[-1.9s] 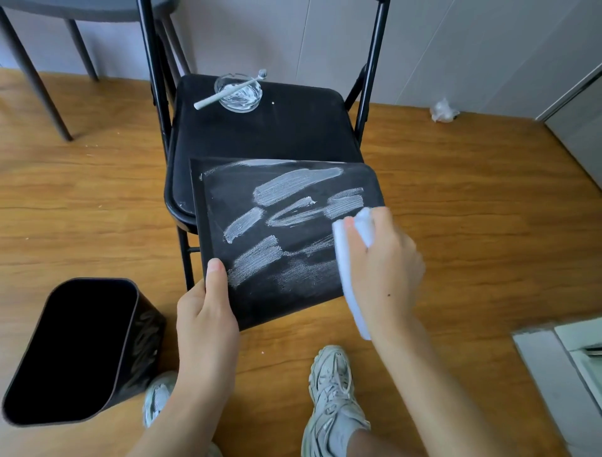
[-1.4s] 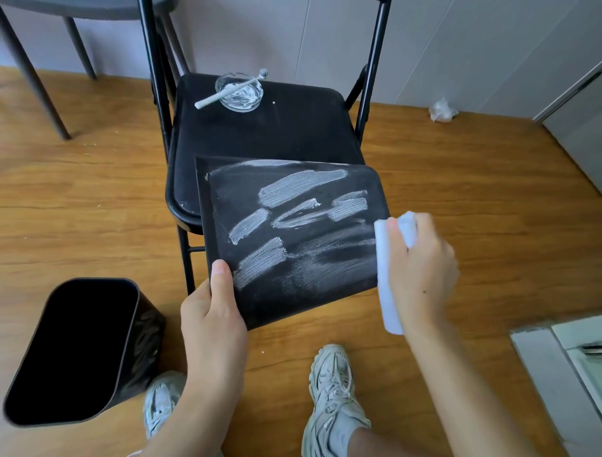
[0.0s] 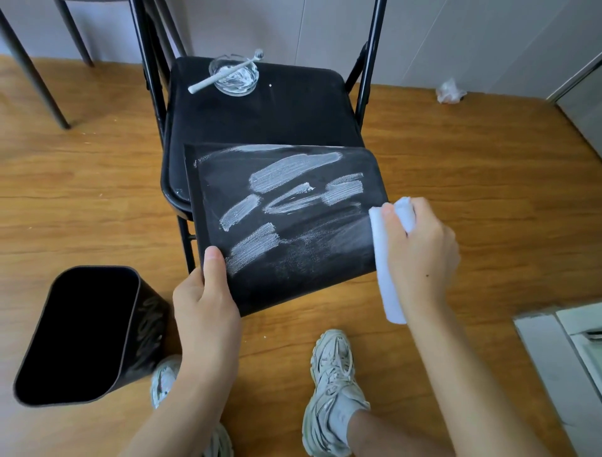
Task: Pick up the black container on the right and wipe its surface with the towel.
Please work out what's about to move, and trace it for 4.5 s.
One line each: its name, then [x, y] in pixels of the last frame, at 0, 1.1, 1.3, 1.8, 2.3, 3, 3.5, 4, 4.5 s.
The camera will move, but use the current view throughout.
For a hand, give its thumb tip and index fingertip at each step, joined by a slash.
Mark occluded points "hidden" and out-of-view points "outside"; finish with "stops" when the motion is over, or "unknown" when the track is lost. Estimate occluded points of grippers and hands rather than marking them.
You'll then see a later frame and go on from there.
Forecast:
white towel: [386, 256] [313, 255] [279, 269] [270, 292] [258, 284] [243, 260] [243, 275] [344, 249] [237, 261]
left hand: [206, 243]/[232, 271] [211, 254]/[251, 288] [208, 252]/[236, 296] [211, 253]/[221, 300] [208, 247]/[243, 290] [202, 241]/[240, 273] [204, 249]/[248, 280] [201, 251]/[228, 267] [207, 253]/[249, 287]
right hand: [391, 205]/[396, 219] [305, 207]/[321, 223] [279, 240]/[293, 254] [270, 267]/[285, 274] [253, 273]/[271, 269] [240, 244]/[256, 236] [232, 257]/[254, 257] [341, 195]/[354, 205] [237, 254]/[254, 254]

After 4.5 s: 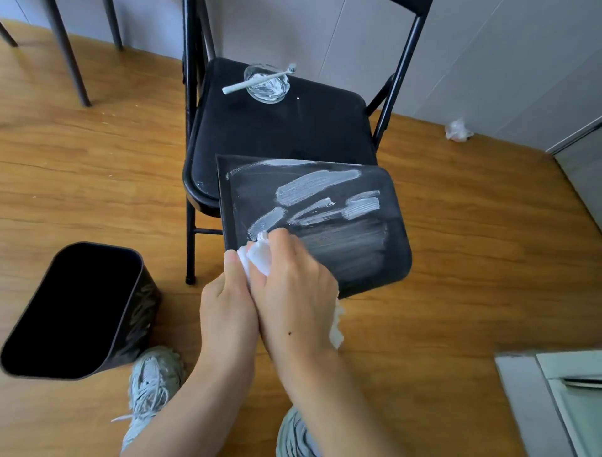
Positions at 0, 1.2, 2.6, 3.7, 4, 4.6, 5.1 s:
black plastic bin with white streaks: [311, 231] [313, 230] [311, 236] [304, 239] [306, 241] [301, 244] [300, 243]
white towel: [256, 258] [332, 271] [392, 252] [390, 254] [339, 247] [351, 255] [349, 264]
left hand: [229, 246]/[264, 284] [229, 235]/[249, 240] [233, 223]/[256, 250] [233, 210]/[265, 226] [228, 207]/[254, 239] [222, 204]/[244, 236] [224, 202]/[240, 226]
right hand: [256, 251]/[274, 254] [343, 229]/[354, 246] [408, 200]/[417, 210] [411, 202]/[414, 215] [347, 215]/[358, 230] [351, 228]/[368, 246] [352, 245]/[367, 260]

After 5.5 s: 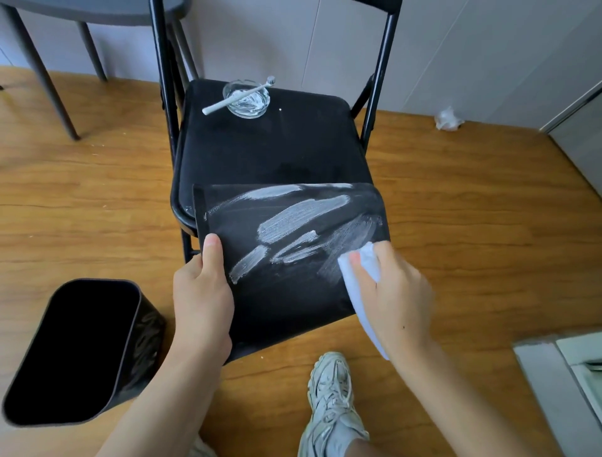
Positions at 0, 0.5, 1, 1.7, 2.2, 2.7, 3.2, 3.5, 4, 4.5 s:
white towel: [357, 290] [281, 269] [387, 265] [287, 261] [275, 269] [330, 262] [364, 264] [369, 269] [304, 258] [425, 267]
left hand: [205, 229]/[229, 263] [206, 229]/[231, 260] [205, 229]/[226, 251] [208, 236]/[230, 274] [208, 234]/[228, 264] [209, 233]/[237, 259] [204, 227]/[220, 249] [203, 228]/[221, 250] [203, 227]/[221, 257] [200, 228]/[222, 258]
right hand: [359, 256]/[377, 271] [280, 248]/[299, 247] [405, 216]/[413, 230] [297, 251]/[309, 249] [285, 257]/[297, 255] [336, 233]/[348, 244] [370, 214]/[378, 222] [384, 221]/[393, 233] [306, 232]/[322, 237] [449, 216]/[456, 232]

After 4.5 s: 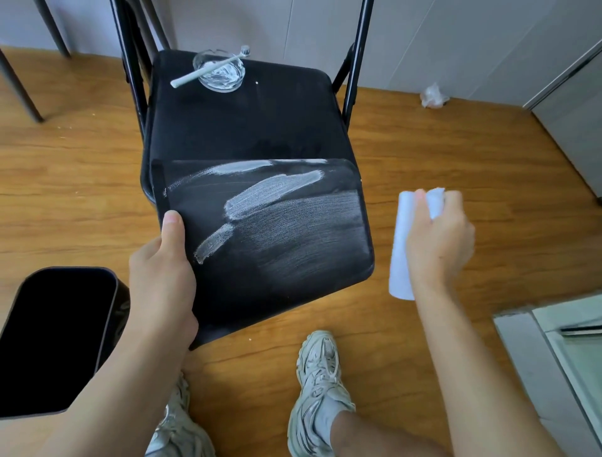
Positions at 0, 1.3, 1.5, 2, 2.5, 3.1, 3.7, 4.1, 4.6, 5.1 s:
white towel: [405, 241] [365, 176] [323, 190] [323, 229] [330, 227] [299, 204] [333, 207] [250, 202] [329, 197] [313, 199]
left hand: [166, 205]/[194, 237] [168, 204]/[191, 226] [166, 202]/[195, 232] [165, 203]/[191, 228] [165, 205]/[197, 230] [167, 203]/[197, 230] [168, 206]/[201, 232] [167, 208]/[202, 248] [165, 208]/[201, 249] [167, 207]/[198, 227]
right hand: [429, 188]/[436, 204] [356, 174]/[383, 138] [309, 186]/[334, 177] [310, 182]/[334, 204] [342, 172]/[352, 156] [268, 197]/[311, 196] [315, 175]/[341, 179] [229, 207]/[263, 193] [308, 148]/[338, 156] [292, 154]/[320, 161]

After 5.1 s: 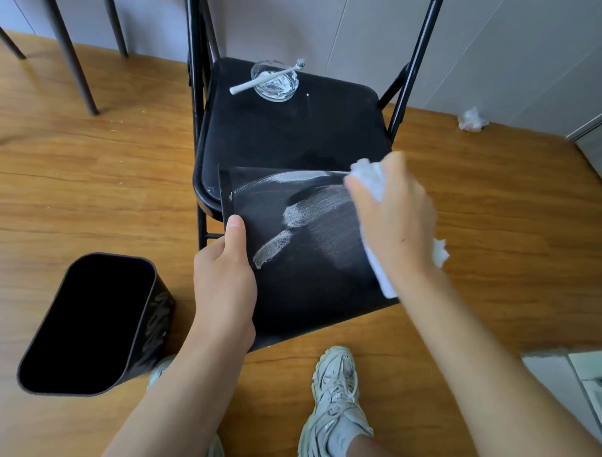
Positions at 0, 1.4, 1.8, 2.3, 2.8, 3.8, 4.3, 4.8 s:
white towel: [371, 217] [389, 218] [358, 194] [265, 267] [259, 266] [266, 198] [243, 239] [269, 195]
left hand: [230, 211]/[254, 232] [231, 218]/[259, 240] [229, 213]/[264, 244] [225, 210]/[264, 230] [218, 207]/[257, 229] [212, 210]/[250, 219] [216, 213]/[259, 229] [206, 214]/[240, 226]
right hand: [355, 170]/[382, 179] [380, 161]/[399, 170] [342, 177]/[364, 188] [248, 265]/[278, 263] [241, 266]/[266, 265] [247, 198]/[278, 198] [224, 235]/[253, 236] [252, 191]/[281, 192]

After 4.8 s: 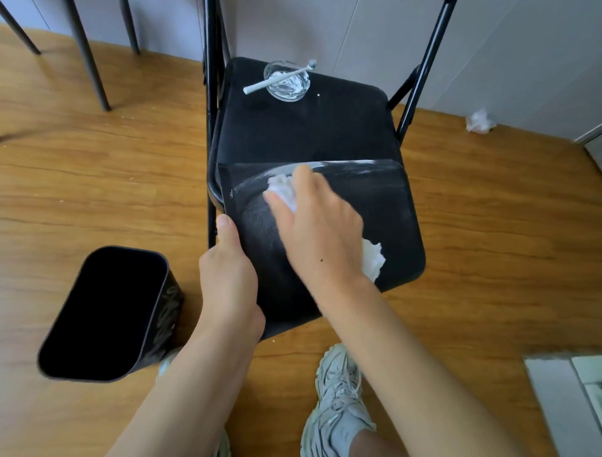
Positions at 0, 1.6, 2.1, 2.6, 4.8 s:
white towel: [284, 193] [360, 203] [336, 181] [317, 188] [342, 220]
left hand: [224, 210]/[254, 223] [234, 203]/[251, 218] [237, 198]/[277, 198] [243, 197]/[282, 206] [247, 201]/[268, 206]
right hand: [268, 189]/[296, 190] [348, 150]/[372, 155] [329, 164]/[347, 176] [299, 181]/[325, 189] [331, 174]/[356, 189]

